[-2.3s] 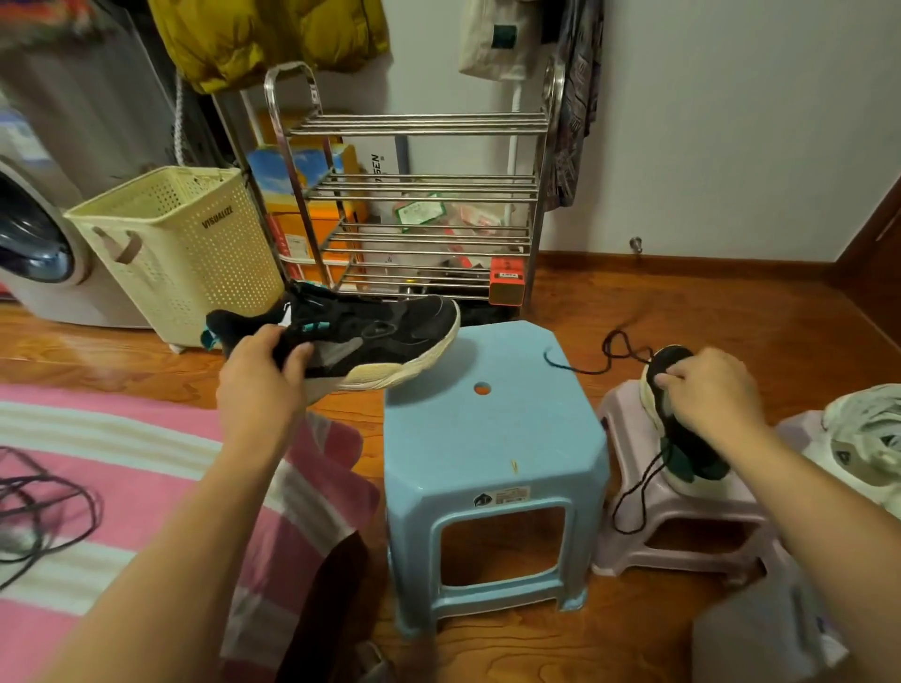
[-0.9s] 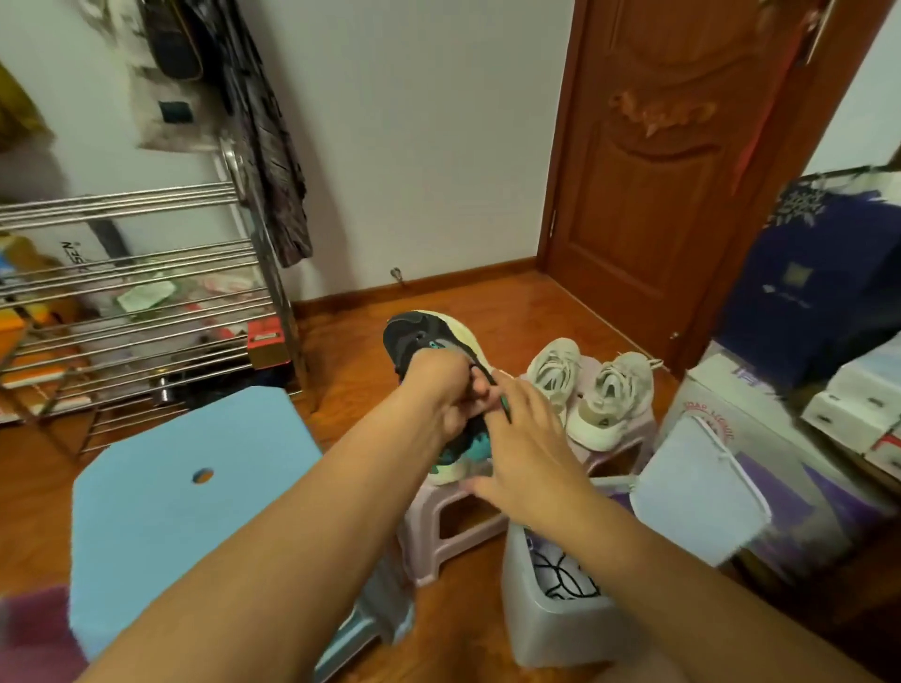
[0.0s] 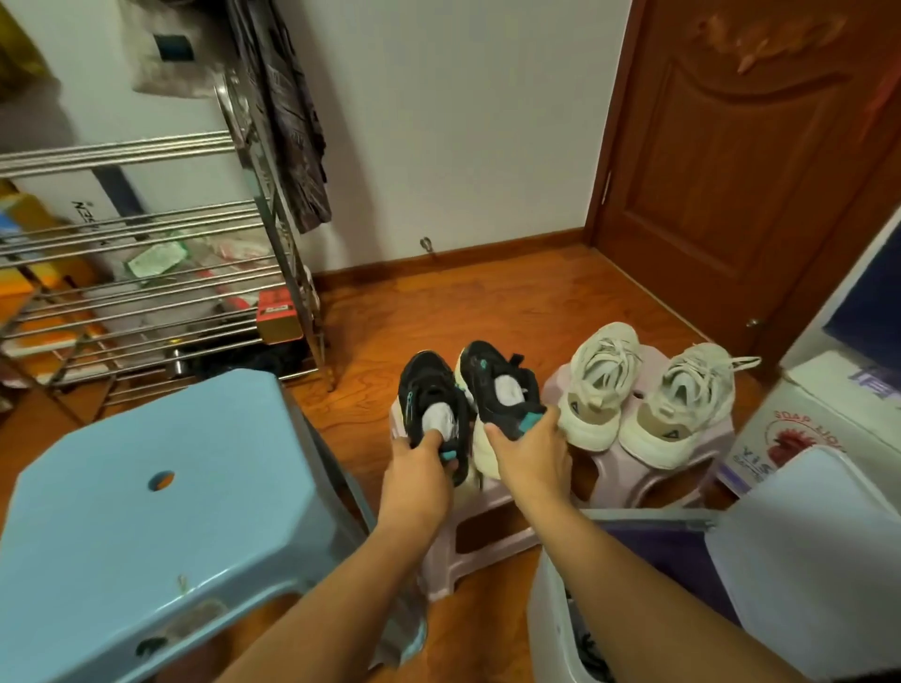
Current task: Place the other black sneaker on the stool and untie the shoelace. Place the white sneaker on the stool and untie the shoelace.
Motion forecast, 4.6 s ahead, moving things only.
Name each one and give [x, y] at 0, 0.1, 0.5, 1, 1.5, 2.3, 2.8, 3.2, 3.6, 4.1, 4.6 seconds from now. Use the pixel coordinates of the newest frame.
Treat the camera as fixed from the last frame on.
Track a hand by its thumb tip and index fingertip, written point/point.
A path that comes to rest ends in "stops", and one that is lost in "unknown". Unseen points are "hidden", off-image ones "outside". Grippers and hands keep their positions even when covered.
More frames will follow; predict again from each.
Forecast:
black sneaker with teal heel: [432, 411] [431, 409] [434, 417] [246, 435] stops
white sneaker: [598, 383] [598, 383] [597, 379] [356, 274] outside outside outside outside outside outside outside
white shoelace: [607, 360] [607, 360] [607, 360] [410, 233] [30, 464] [97, 430] [34, 473] outside [23, 457] [119, 431] outside
left hand: [445, 458]/[443, 441] [448, 456]/[442, 438] [434, 463]/[425, 417] [356, 507]/[314, 389] outside outside [18, 477]/outside outside outside outside outside
right hand: [487, 425]/[536, 409] [491, 448]/[529, 417] [581, 407]/[596, 391] [412, 408]/[384, 381] [97, 455]/[53, 454] [130, 391]/[108, 420] [98, 483]/[41, 487] [18, 480]/outside [70, 388]/[65, 403] [274, 312]/[275, 312] [11, 482]/[20, 483]

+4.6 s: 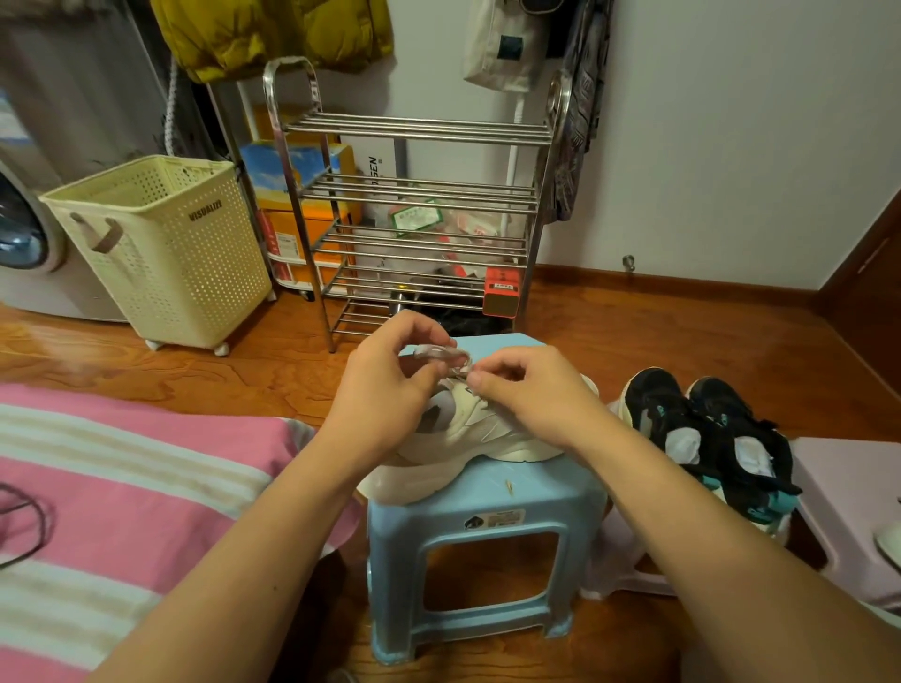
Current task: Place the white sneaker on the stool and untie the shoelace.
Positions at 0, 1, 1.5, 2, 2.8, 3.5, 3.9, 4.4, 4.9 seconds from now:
white shoelace: [458, 369] [459, 378] [456, 369] [445, 367] [465, 355] [500, 361] [457, 373] [471, 350] [459, 366]
left hand: [442, 364]/[447, 343] [446, 373]/[459, 368] [398, 338]/[427, 352] [397, 331]/[435, 343] [401, 320]/[440, 338] [459, 361]/[462, 379] [441, 356]/[446, 372] [422, 338]/[426, 348] [331, 340]/[337, 347]
right hand: [469, 374]/[467, 376] [464, 358]/[459, 368] [490, 343]/[477, 324] [467, 367]/[454, 334] [490, 342]/[484, 362] [650, 309]/[641, 303] [455, 392]/[461, 393] [523, 339]/[543, 328] [582, 352]/[575, 344]

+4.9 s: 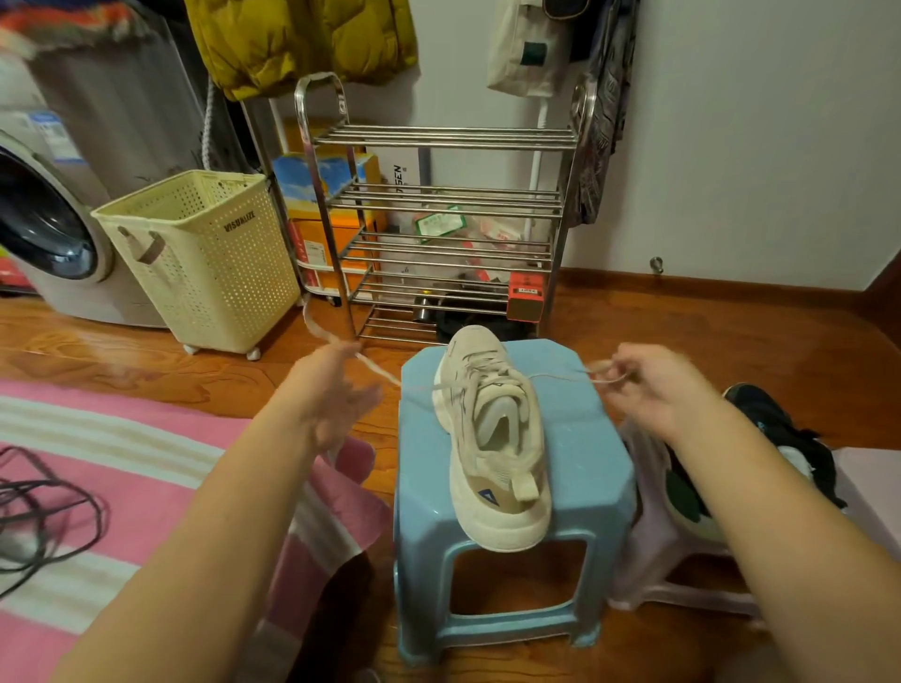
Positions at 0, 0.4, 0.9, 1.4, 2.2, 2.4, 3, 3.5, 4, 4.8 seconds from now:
white sneaker: [490, 430] [490, 433] [483, 444] [472, 447] [451, 471] [459, 465] [479, 451] [485, 373] [446, 344] [490, 406]
white shoelace: [486, 373] [482, 379] [497, 411] [497, 417] [503, 463] [490, 436] [519, 441] [497, 404] [457, 379] [514, 420]
left hand: [361, 348]/[366, 354] [488, 424]/[467, 388] [476, 477]/[441, 447] [449, 469]/[423, 424] [424, 413]/[437, 409] [404, 418]/[426, 405] [433, 391]/[440, 396] [421, 375]/[424, 369] [361, 346]/[367, 338] [417, 397]/[435, 378]
right hand: [610, 360]/[603, 352] [495, 378]/[490, 372] [478, 398]/[493, 426] [484, 445]/[492, 437] [459, 408]/[478, 423] [464, 389]/[479, 415] [493, 380]/[492, 400] [478, 399]/[496, 419] [491, 449]/[489, 462] [536, 385]/[530, 382]

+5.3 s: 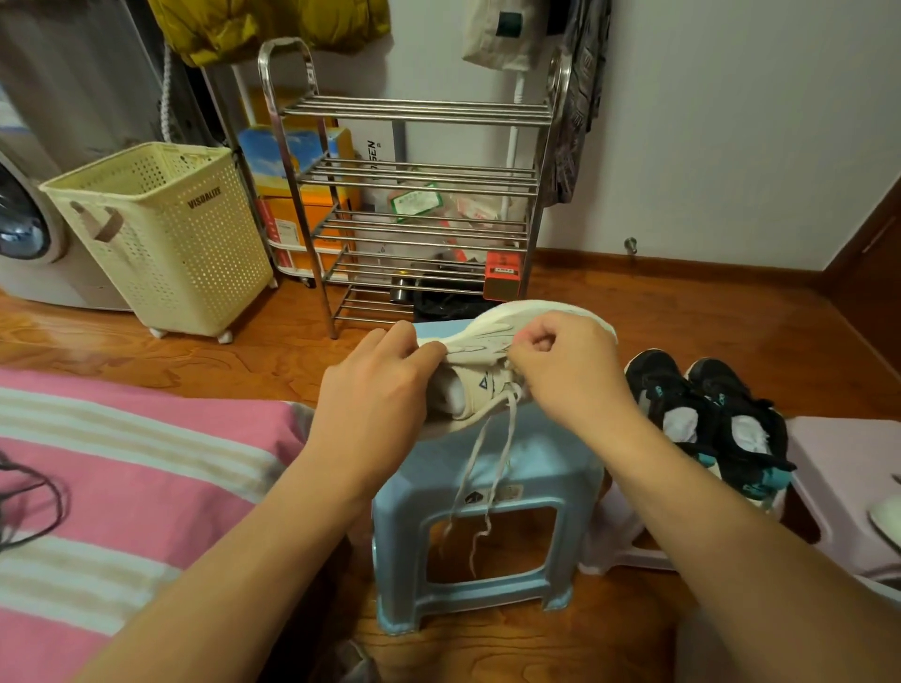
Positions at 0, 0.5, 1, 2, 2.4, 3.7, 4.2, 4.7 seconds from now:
white sneaker: [481, 366] [464, 399] [478, 393] [482, 399] [498, 385] [513, 414] [468, 382] [476, 376]
white shoelace: [507, 394] [495, 419] [503, 389] [499, 421] [514, 390] [536, 433] [489, 397] [500, 407]
left hand: [410, 379]/[427, 361] [427, 368]/[417, 375] [416, 376]/[415, 376] [424, 375]/[422, 380] [419, 377]/[420, 379] [439, 384]/[436, 383] [406, 351]/[397, 359] [415, 363]/[413, 357]
right hand: [524, 343]/[515, 356] [480, 383]/[466, 373] [530, 324]/[512, 334] [515, 373]/[453, 344] [610, 306]/[596, 313] [579, 282]/[566, 295] [497, 368]/[495, 366] [485, 375]/[495, 372]

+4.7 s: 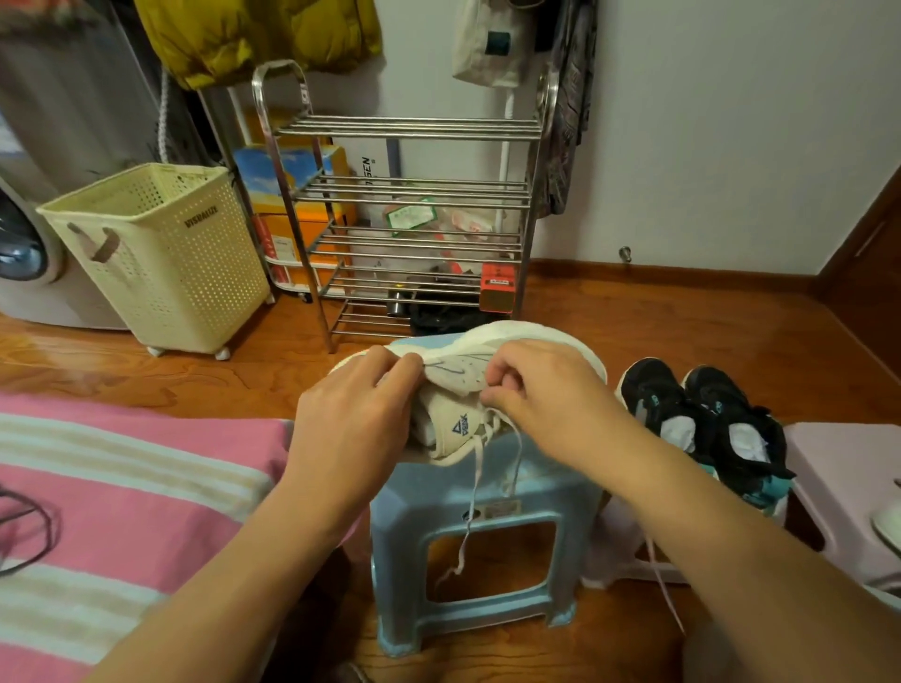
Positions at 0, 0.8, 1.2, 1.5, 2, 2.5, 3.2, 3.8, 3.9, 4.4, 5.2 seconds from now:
white sneaker: [467, 391] [471, 419] [475, 408] [457, 391] [479, 346] [468, 352] [385, 362] [441, 379] [457, 407] [451, 383] [474, 431]
white shoelace: [493, 423] [499, 433] [501, 410] [474, 388] [497, 373] [475, 369] [414, 376] [458, 397] [486, 433] [473, 394] [511, 448]
left hand: [407, 380]/[405, 374] [409, 401]/[420, 387] [407, 377]/[399, 386] [390, 380]/[383, 394] [397, 374]/[402, 377] [363, 364]/[363, 365] [283, 354]/[287, 360] [357, 361]/[360, 344] [395, 386]/[396, 367] [354, 379]/[367, 352] [411, 403]/[421, 395]
right hand: [477, 391]/[487, 388] [493, 385]/[484, 391] [528, 341]/[523, 349] [472, 400]/[468, 408] [488, 386]/[489, 399] [482, 381]/[485, 395] [538, 438]/[521, 435] [488, 370]/[478, 366] [471, 398]/[480, 386] [530, 364]/[534, 369] [495, 409]/[477, 388]

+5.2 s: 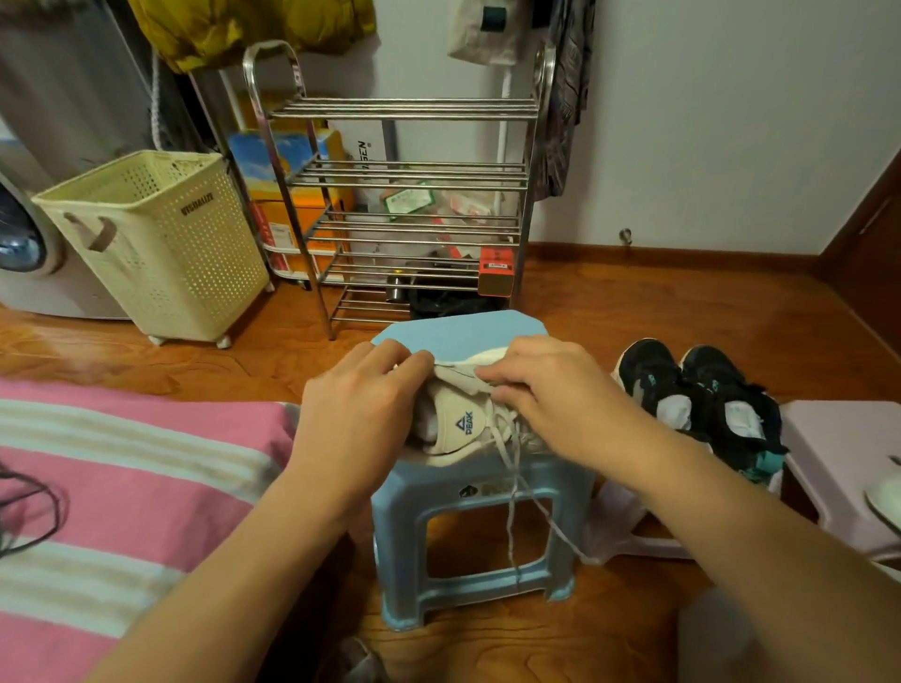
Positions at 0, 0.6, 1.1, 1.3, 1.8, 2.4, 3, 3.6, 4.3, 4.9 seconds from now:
white sneaker: [467, 408] [470, 404] [474, 404] [478, 405] [469, 383] [460, 380] [348, 328] [460, 378] [455, 387] [464, 395]
white shoelace: [504, 425] [502, 418] [509, 419] [510, 406] [506, 412] [466, 394] [395, 333] [496, 409] [485, 399] [496, 388]
left hand: [405, 382]/[415, 374] [405, 382]/[413, 380] [408, 383]/[420, 373] [415, 392]/[423, 376] [403, 358]/[399, 364] [363, 361]/[368, 351] [251, 329]/[253, 329] [390, 365]/[397, 347] [378, 370]/[383, 358] [373, 380]/[383, 371]
right hand: [488, 387]/[470, 366] [487, 378]/[481, 377] [488, 382]/[469, 361] [508, 361]/[503, 363] [475, 366]/[493, 385] [471, 408]/[474, 410] [608, 468]/[616, 472] [481, 367]/[495, 368] [483, 362]/[476, 354] [553, 335]/[538, 341]

